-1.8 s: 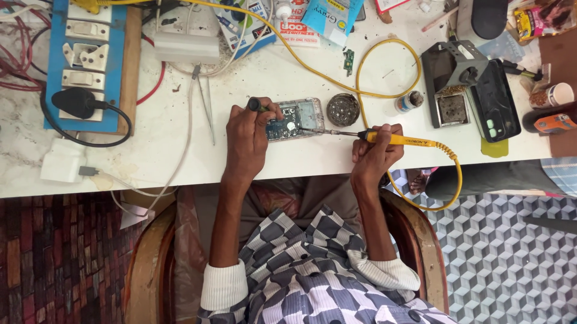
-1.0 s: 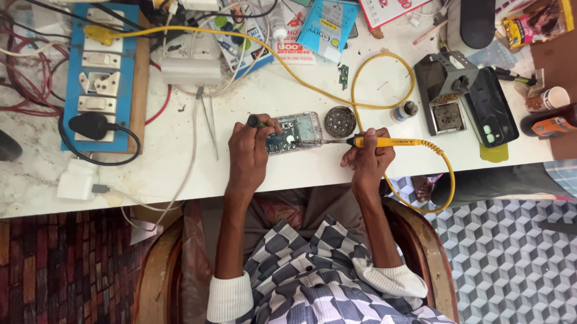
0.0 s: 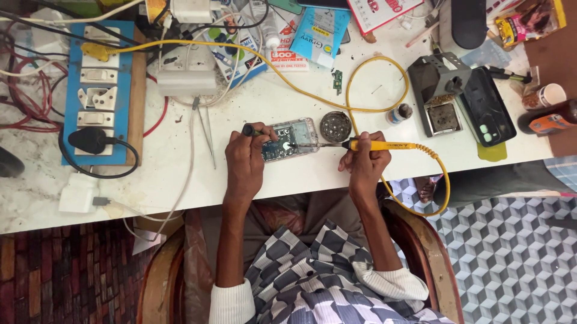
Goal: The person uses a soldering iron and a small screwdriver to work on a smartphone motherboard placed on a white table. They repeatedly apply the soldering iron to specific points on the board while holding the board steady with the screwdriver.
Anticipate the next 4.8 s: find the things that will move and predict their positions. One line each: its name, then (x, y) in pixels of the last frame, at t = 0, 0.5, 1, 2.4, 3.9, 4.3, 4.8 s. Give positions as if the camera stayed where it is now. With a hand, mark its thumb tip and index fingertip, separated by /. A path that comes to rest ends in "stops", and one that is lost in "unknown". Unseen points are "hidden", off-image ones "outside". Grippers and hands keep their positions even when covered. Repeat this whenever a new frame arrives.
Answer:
right hand: (366, 132)/(359, 146) (368, 131)/(359, 141) (366, 132)/(357, 142) (366, 133)/(357, 142) (378, 136)/(369, 147) stops

